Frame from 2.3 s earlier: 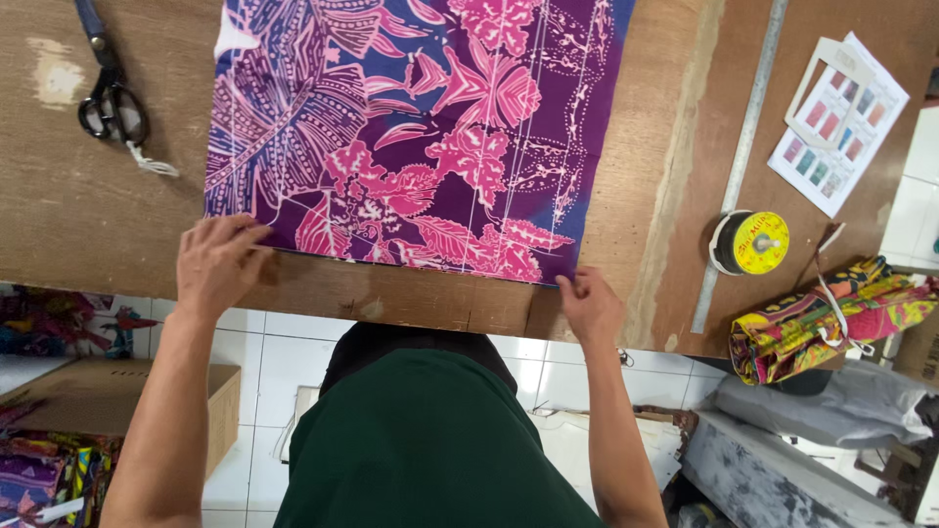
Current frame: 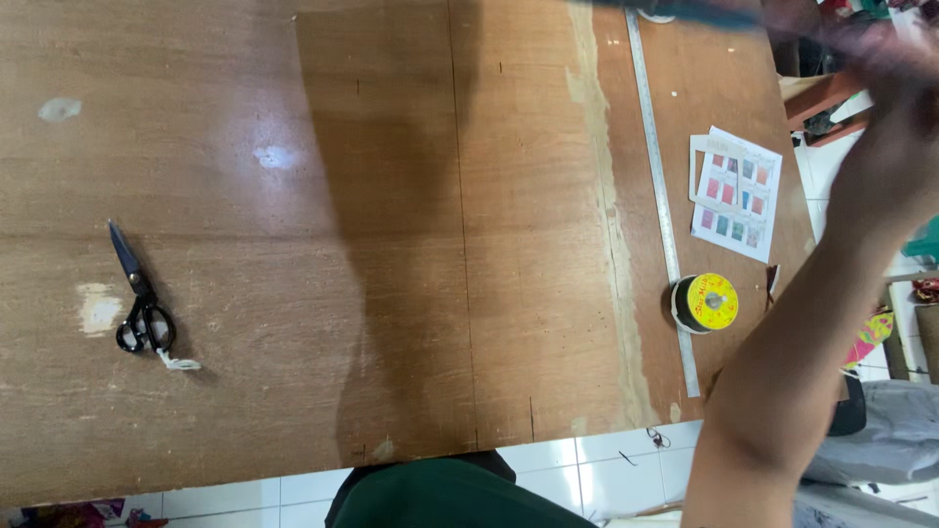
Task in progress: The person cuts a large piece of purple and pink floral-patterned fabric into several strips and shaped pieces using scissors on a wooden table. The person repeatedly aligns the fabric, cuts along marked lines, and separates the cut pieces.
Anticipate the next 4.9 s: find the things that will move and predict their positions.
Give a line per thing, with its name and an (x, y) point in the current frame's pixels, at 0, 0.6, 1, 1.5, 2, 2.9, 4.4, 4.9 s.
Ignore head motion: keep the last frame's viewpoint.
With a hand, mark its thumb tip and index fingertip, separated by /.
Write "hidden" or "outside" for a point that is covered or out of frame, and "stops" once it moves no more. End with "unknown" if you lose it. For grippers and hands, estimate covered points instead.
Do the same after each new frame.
large purple and pink floral fabric: (734, 18) (399, 168) (389, 199) (394, 233) (402, 246) (395, 225) (410, 199) (410, 199)
left hand: (113, 219)/(136, 215) (246, 321)/(260, 313) (244, 369)/(260, 358) (285, 387)/(274, 361) (375, 295)/(358, 260) (333, 355)/(318, 322) (385, 157)/(376, 129) (379, 127)/(377, 109)
right hand: (863, 114)/(841, 102) (562, 306)/(550, 293) (563, 342)/(549, 328) (535, 352)/(547, 342) (490, 287)/(521, 261) (514, 335)/(541, 309) (435, 165)/(437, 138) (444, 133)/(443, 113)

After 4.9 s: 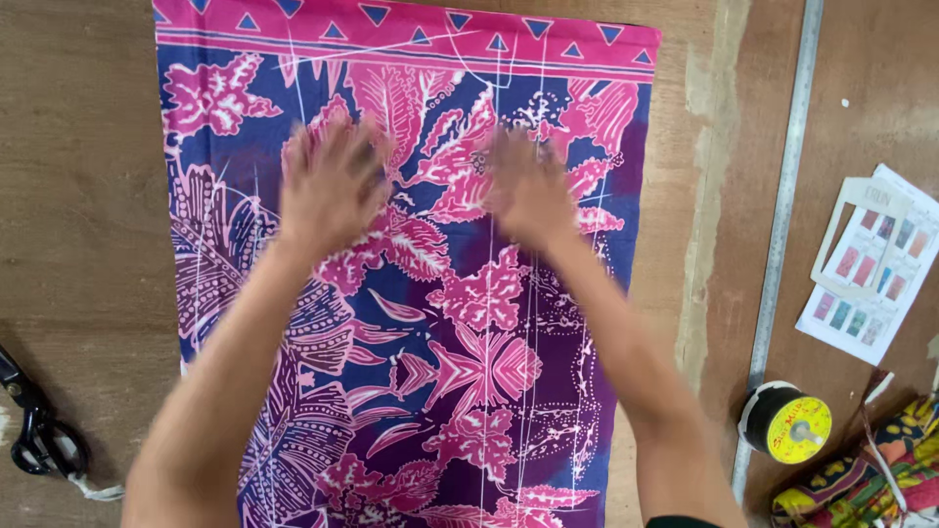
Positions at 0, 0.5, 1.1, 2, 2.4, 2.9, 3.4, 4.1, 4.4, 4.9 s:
black tailor's scissors: (32, 418) (32, 418) (32, 418) (32, 418) outside (112, 509) outside outside outside (306, 518)
left hand: (380, 181)/(379, 134) (357, 196)/(332, 139) (364, 417)/(347, 381) outside (3, 397)/outside outside outside outside (254, 518)/outside (253, 518)/outside
right hand: (489, 194)/(492, 146) (545, 177)/(580, 127) (541, 395)/(573, 358) (560, 499)/(597, 481) outside outside outside outside outside outside

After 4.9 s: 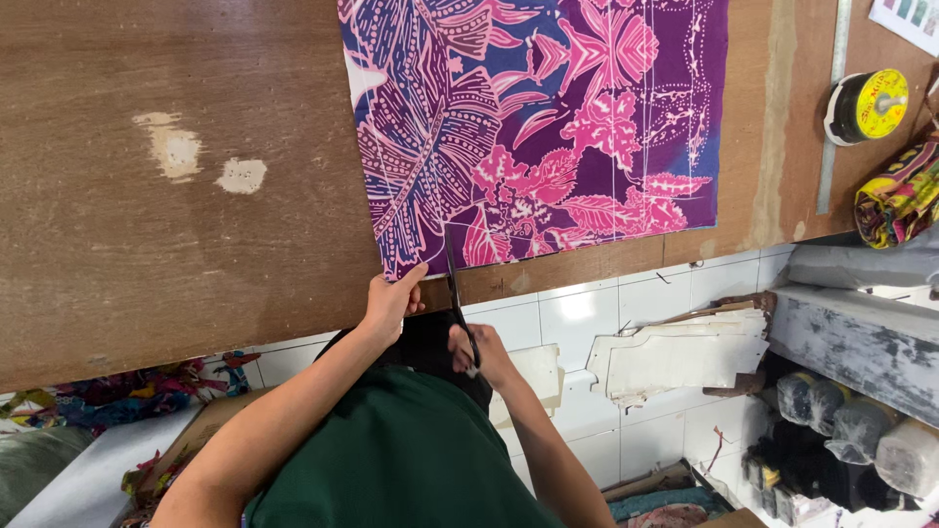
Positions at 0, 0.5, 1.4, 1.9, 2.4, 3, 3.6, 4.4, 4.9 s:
black tailor's scissors: (455, 296) (452, 267) (444, 195) (439, 155) (431, 97) (419, 31) outside outside outside
left hand: (423, 268)/(414, 288) (422, 267)/(414, 286) (419, 258)/(412, 277) (419, 255)/(412, 273) (418, 249)/(413, 266) (416, 249)/(411, 267) (414, 248)/(409, 266) (416, 247)/(413, 264) (417, 244)/(416, 260)
right hand: (452, 327)/(455, 350) (446, 295)/(451, 321) (436, 211)/(440, 241) (429, 166)/(434, 202) (421, 102)/(427, 144) (407, 37)/(417, 86) outside/(408, 16) outside outside

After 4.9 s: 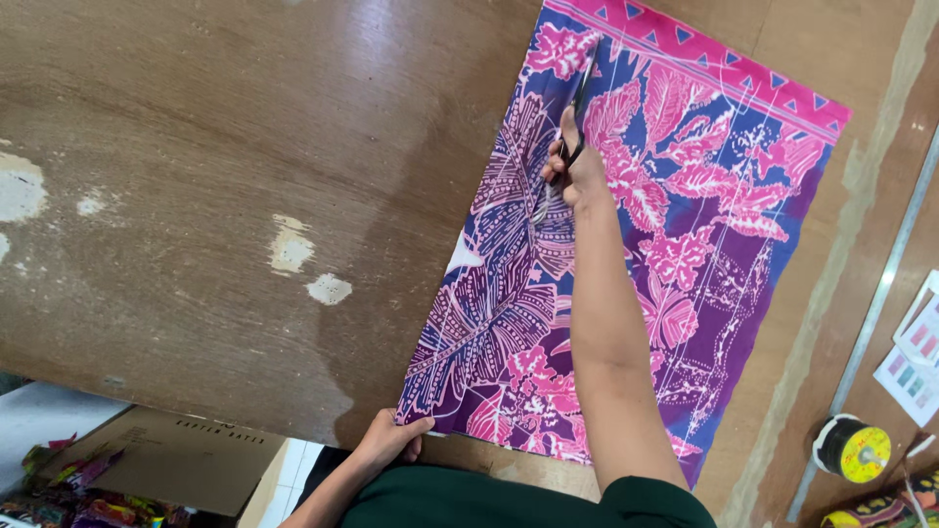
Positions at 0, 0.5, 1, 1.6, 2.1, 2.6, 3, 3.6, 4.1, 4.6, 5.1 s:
black tailor's scissors: (578, 110) (582, 79) (593, 93) (504, 393) (395, 482) (371, 462) (370, 463) (383, 427) (392, 402) (408, 374) (426, 335)
narrow purple patterned fabric strip: hidden hidden hidden (472, 243) (450, 272) (430, 266) (427, 268) (428, 271) (453, 242) stops
left hand: (429, 420)/(421, 434) (419, 418)/(411, 433) (423, 429)/(417, 448) (396, 404)/(390, 416) (350, 421)/(336, 433) (347, 425)/(327, 436) (349, 427)/(326, 439) (341, 446)/(326, 429) (373, 371)/(409, 327) (376, 363)/(412, 322) (377, 359)/(410, 318)
right hand: (571, 111)/(556, 147) (579, 80)/(563, 118) (588, 103)/(576, 138) (498, 418)/(486, 426) (372, 519)/outside (353, 483)/(348, 499) (351, 481)/(347, 503) (365, 441)/(358, 464) (375, 411)/(370, 435) (388, 382)/(380, 406) (410, 344)/(399, 369)

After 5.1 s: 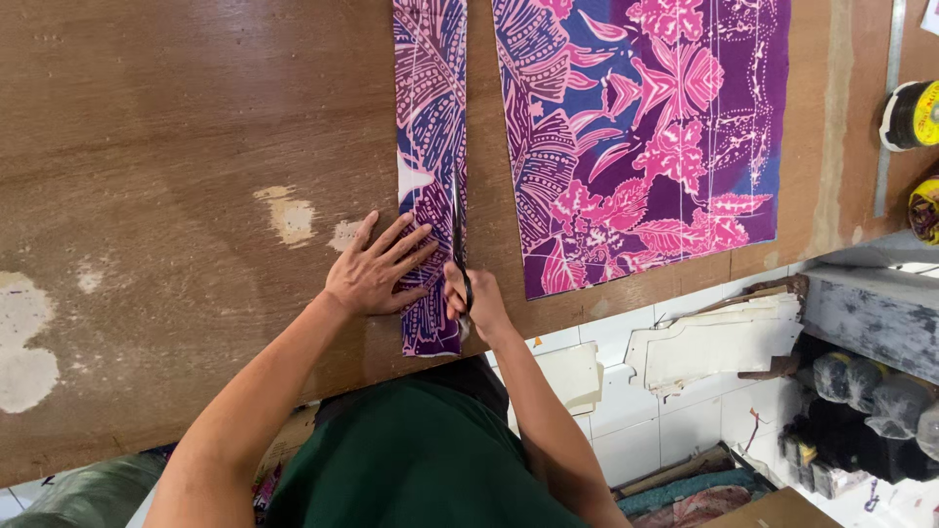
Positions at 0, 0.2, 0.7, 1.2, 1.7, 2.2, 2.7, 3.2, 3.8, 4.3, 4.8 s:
black tailor's scissors: (458, 249) (456, 236) (456, 197) (450, 150) (448, 119) (446, 96) (449, 85) (474, 61) (496, 47) (507, 33) (508, 25)
left hand: (426, 297)/(433, 243) (426, 294)/(433, 241) (425, 291)/(433, 238) (424, 292)/(434, 238) (422, 288)/(431, 237) (419, 282)/(428, 230) (420, 43)/outside (426, 35)/outside (432, 42)/outside (433, 48)/outside (433, 49)/outside
right hand: (448, 265)/(452, 294) (444, 251)/(450, 279) (443, 211)/(444, 244) (439, 167)/(439, 206) (434, 130)/(431, 172) (432, 103)/(434, 147) (440, 95)/(447, 139) (476, 88)/(490, 126) (508, 75)/(529, 100) (519, 61)/(547, 75) (522, 56)/(550, 64)

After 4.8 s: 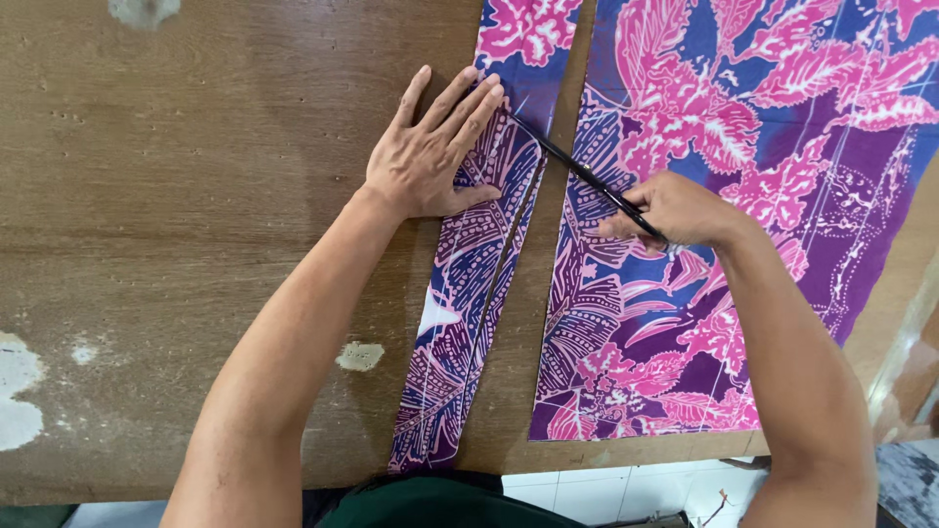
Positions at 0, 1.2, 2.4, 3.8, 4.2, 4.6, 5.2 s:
black tailor's scissors: (599, 185) (474, 468) (367, 426) (344, 413) (351, 411) (370, 413) (394, 419)
left hand: (502, 206)/(495, 90) (406, 439)/(429, 400) (407, 391)/(444, 371) (412, 378)/(448, 357) stops
right hand: (602, 233)/(633, 244) (457, 505)/(462, 510) (339, 447)/(327, 453) (314, 426)/(287, 429) (324, 425)/(296, 423) (344, 426)/(316, 424) (365, 438)/(342, 448)

